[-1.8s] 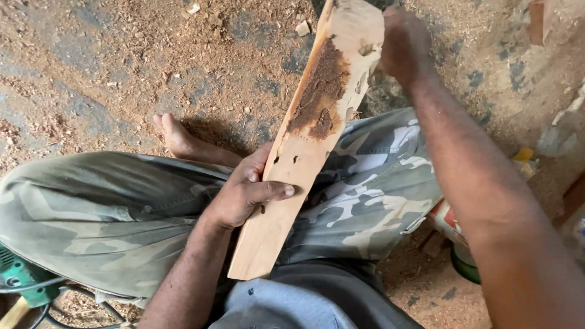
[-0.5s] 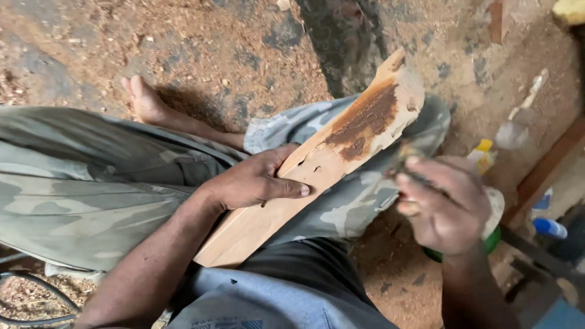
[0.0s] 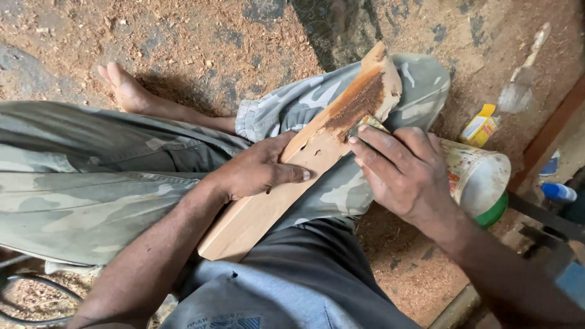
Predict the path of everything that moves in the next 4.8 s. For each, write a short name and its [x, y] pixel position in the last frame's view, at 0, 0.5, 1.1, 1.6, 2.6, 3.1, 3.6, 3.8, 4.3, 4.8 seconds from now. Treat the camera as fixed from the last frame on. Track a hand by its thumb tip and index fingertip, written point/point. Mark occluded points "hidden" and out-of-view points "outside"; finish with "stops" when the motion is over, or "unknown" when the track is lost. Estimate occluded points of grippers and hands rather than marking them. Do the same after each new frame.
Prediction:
curved wooden piece with brown filler patch: [313, 153] [312, 148] [315, 142] [319, 142] [318, 144] [319, 144] [321, 150] [322, 148] stops
small flat putty scraper: [367, 127] [369, 125] [414, 128] [402, 102] [335, 146] [418, 116] [372, 132] [347, 143] [335, 161] [374, 135]
left hand: [309, 175]/[313, 145] [305, 176]/[310, 145] [305, 173]/[308, 141] [309, 177]/[301, 144] [303, 180]/[303, 143] [308, 178]/[306, 150] [314, 182]/[303, 153] [315, 181]/[303, 151] [308, 181]/[311, 144] [307, 176]/[315, 138]
right hand: [359, 157]/[353, 142] [366, 157]/[357, 142] [412, 137]/[413, 126] [397, 106]/[398, 87] [354, 170]/[345, 151] [420, 120]/[420, 104] [375, 136]/[376, 114] [352, 155]/[353, 133] [355, 187]/[344, 167] [381, 160]/[372, 148]

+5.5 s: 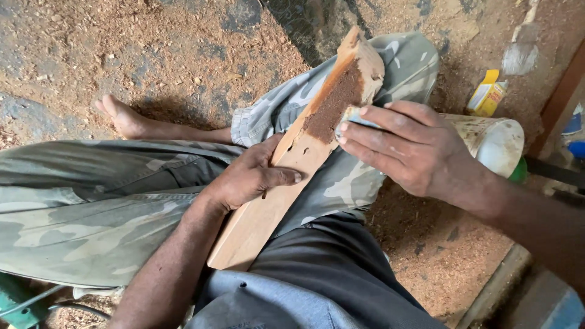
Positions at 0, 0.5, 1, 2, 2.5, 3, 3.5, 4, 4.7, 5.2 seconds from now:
curved wooden piece with brown filler patch: [306, 146] [307, 148] [317, 144] [314, 77] outside [137, 112] [98, 112] [109, 103] [110, 109] [111, 110]
small flat putty scraper: [355, 120] [368, 107] [349, 140] [458, 82] [256, 29] [144, 21] [141, 3] [151, 90] [138, 100] [123, 121]
left hand: [299, 179]/[303, 146] [297, 178]/[302, 144] [308, 175]/[309, 143] [290, 159]/[284, 82] [221, 116]/[149, 26] [35, 296]/outside [41, 207]/[32, 187] [80, 215]/[48, 198] stops
right hand: [364, 148]/[348, 143] [387, 138]/[366, 128] [358, 165]/[343, 144] [457, 105]/[462, 72] [266, 33]/[240, 9] [153, 13]/[141, 17] outside [168, 96]/[142, 78] [165, 114]/[137, 96] [154, 134]/[125, 125]

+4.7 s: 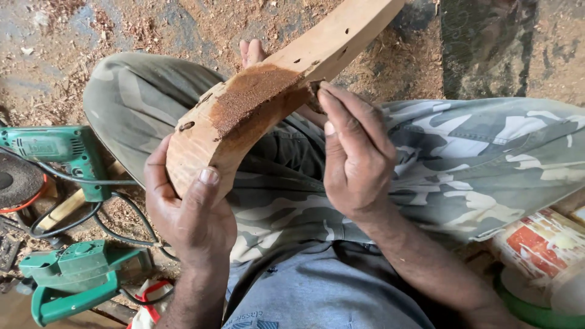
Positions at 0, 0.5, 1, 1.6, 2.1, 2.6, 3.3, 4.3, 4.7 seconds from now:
curved wooden piece with brown filler patch: [279, 80] [279, 83] [280, 81] [276, 81] [273, 82] [272, 83] [262, 78] [417, 25] [400, 180]
small flat putty scraper: [317, 93] [294, 109] [273, 118] [272, 124] [250, 143] [236, 156] [232, 169] [530, 90] [572, 215]
left hand: [206, 174]/[175, 133] [205, 176]/[177, 133] [208, 176]/[177, 133] [206, 179]/[174, 136] [204, 180]/[175, 139] [204, 183]/[174, 139] [210, 176]/[173, 134] [381, 247]/[335, 13] [336, 252]/[367, 183]
right hand: [330, 119]/[322, 92] [312, 135]/[296, 116] [292, 153]/[275, 122] [292, 159]/[273, 132] [270, 182]/[248, 152] [256, 198]/[231, 167] [258, 194]/[236, 173] [349, 191]/[511, 65] outside

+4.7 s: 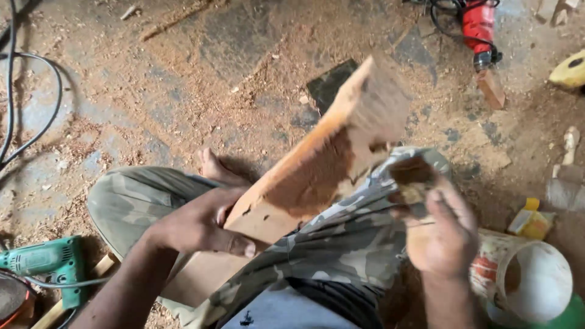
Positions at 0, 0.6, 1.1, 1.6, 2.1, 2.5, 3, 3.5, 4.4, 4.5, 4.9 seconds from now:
curved wooden piece with brown filler patch: [288, 192] [295, 260] [295, 255] [295, 251] [297, 252] [299, 248] [302, 248] [301, 247] [323, 212] [326, 182] [320, 172]
small flat putty scraper: [413, 187] [394, 243] [377, 235] [374, 222] [379, 223] [364, 230] [365, 230] [356, 246] [384, 220] [372, 191] [360, 152]
left hand: [252, 250]/[273, 203] [275, 290]/[282, 261] [272, 279]/[284, 255] [278, 281]/[283, 254] [277, 280]/[276, 256] [281, 280]/[279, 257] [281, 279]/[278, 257] [277, 277]/[281, 256] [296, 253]/[312, 229] [309, 229]/[319, 205] [303, 214]/[314, 189]
right hand: [437, 195]/[425, 166] [405, 254]/[399, 234] [389, 260]/[378, 242] [380, 248]/[369, 228] [382, 245]/[373, 227] [367, 255]/[357, 236] [368, 255]/[361, 236] [359, 271]/[352, 249] [379, 239]/[385, 216] [370, 214]/[377, 191] [359, 175]/[352, 160]

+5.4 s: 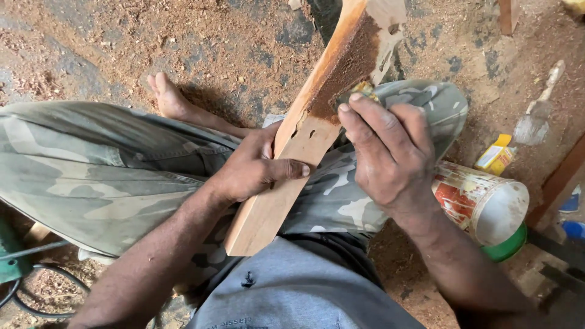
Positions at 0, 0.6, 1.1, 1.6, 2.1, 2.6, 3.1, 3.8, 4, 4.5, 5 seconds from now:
curved wooden piece with brown filler patch: [315, 123] [316, 123] [314, 120] [323, 129] [316, 126] [311, 122] [308, 117] [309, 113] [312, 118] [306, 119] [311, 123]
small flat putty scraper: [356, 93] [371, 112] [329, 111] [383, 117] [381, 89] [377, 98] [332, 126] [370, 69] [384, 48] [355, 96] [413, 94]
left hand: [308, 173]/[312, 137] [307, 173]/[307, 136] [308, 172]/[308, 135] [304, 176]/[309, 137] [302, 176]/[308, 136] [303, 172]/[303, 135] [303, 168]/[301, 126] [301, 168]/[300, 128] [303, 172]/[304, 130] [300, 171]/[303, 132] [298, 179]/[309, 140]
right hand: [356, 125]/[345, 109] [370, 138]/[364, 117] [329, 142]/[326, 114] [382, 146]/[370, 137] [401, 121]/[366, 114] [375, 127]/[367, 113] [349, 146]/[342, 125] [340, 150]/[332, 129] [393, 75]/[373, 64] [354, 128]/[338, 111] [409, 134]/[407, 119]

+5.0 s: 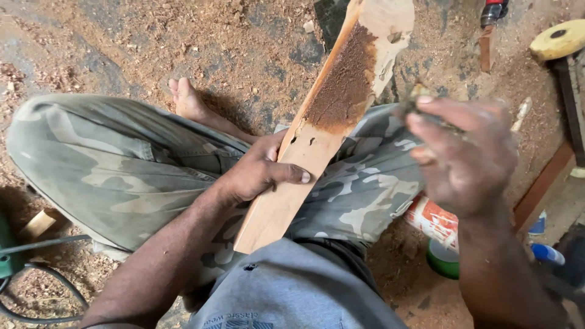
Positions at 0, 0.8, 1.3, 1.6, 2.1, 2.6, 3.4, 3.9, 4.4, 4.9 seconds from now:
curved wooden piece with brown filler patch: [320, 128] [308, 109] [300, 105] [290, 107] [270, 98] [285, 107] [308, 143] [287, 131] [302, 135] [307, 96]
small flat putty scraper: [416, 102] [410, 147] [442, 84] [418, 70] [405, 71] [402, 71] [411, 74] [389, 57] hidden hidden
left hand: [306, 177]/[315, 144] [306, 161]/[302, 123] [292, 162]/[305, 127] [269, 155]/[310, 133] [243, 157]/[299, 145] [259, 152]/[304, 137] [280, 162]/[310, 167] [303, 152]/[291, 136] [292, 168]/[302, 147] [321, 148]/[289, 90]
right hand: [411, 136]/[411, 122] [438, 146]/[412, 126] [447, 81]/[450, 62] [425, 70]/[424, 52] [415, 73]/[410, 59] [409, 75]/[410, 63] [408, 70]/[402, 58] [401, 72]/[400, 60] [387, 57]/[379, 59] [393, 27]/[375, 17]

